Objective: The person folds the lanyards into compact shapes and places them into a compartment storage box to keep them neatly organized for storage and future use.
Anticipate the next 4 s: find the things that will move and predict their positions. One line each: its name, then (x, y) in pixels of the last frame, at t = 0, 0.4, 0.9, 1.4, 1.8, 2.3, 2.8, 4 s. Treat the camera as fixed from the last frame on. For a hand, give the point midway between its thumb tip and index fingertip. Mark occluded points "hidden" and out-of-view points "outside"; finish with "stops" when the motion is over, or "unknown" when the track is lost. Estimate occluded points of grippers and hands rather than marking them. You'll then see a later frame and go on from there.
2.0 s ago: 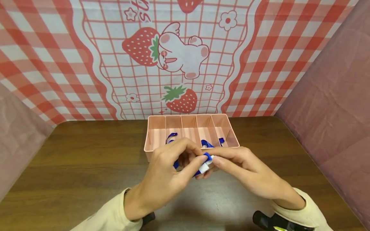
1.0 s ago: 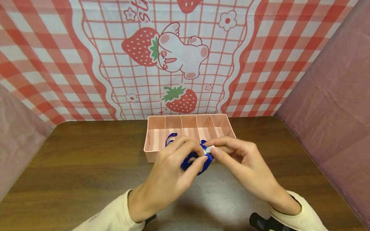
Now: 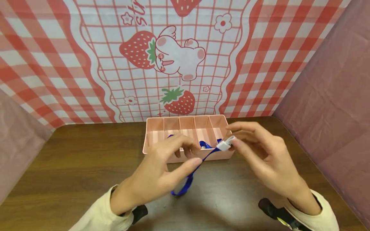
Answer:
blue lanyard with white clip: (200, 164) (194, 179) (198, 151) (183, 136) (176, 142) (179, 146) (171, 152) (201, 196)
left hand: (205, 158) (213, 162) (178, 132) (123, 111) (115, 121) (112, 132) (93, 136) (209, 187)
right hand: (233, 134) (211, 148) (207, 160) (236, 152) (255, 162) (263, 163) (264, 163) (221, 184)

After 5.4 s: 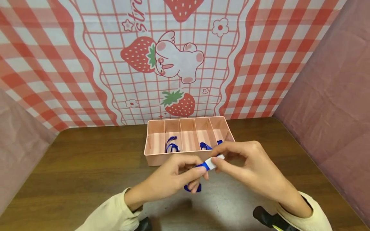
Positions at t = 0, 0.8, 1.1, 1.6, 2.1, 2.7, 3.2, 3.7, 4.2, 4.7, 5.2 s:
blue lanyard with white clip: (202, 171) (204, 162) (206, 157) (217, 149) (222, 145) (216, 164) (212, 166) (197, 161) (194, 162) (195, 162) (197, 160)
left hand: (210, 174) (202, 166) (199, 164) (199, 163) (197, 165) (200, 197) (200, 200) (200, 169) (196, 162) (196, 161) (199, 157)
right hand: (214, 160) (219, 157) (227, 152) (248, 135) (259, 125) (239, 132) (227, 139) (210, 152) (201, 159) (206, 157) (215, 153)

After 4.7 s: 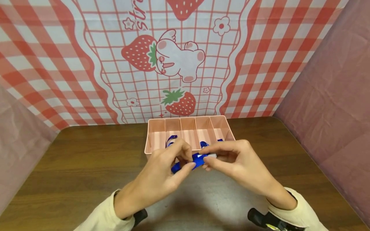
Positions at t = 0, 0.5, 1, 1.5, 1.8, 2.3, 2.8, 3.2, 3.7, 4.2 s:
blue lanyard with white clip: (196, 161) (198, 159) (204, 157) (206, 157) (210, 156) (211, 156) (216, 157) (217, 163) (212, 173) (197, 173)
left hand: (197, 160) (199, 156) (192, 167) (195, 160) (196, 165) (203, 171) (205, 172) (208, 175) (210, 197) (206, 172)
right hand: (206, 156) (215, 152) (227, 149) (229, 150) (231, 148) (234, 144) (235, 143) (232, 146) (220, 157) (204, 168)

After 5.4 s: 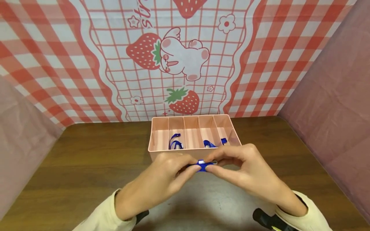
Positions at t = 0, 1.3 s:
blue lanyard with white clip: (203, 166) (157, 138)
left hand: (202, 170) (162, 168)
right hand: (210, 167) (163, 136)

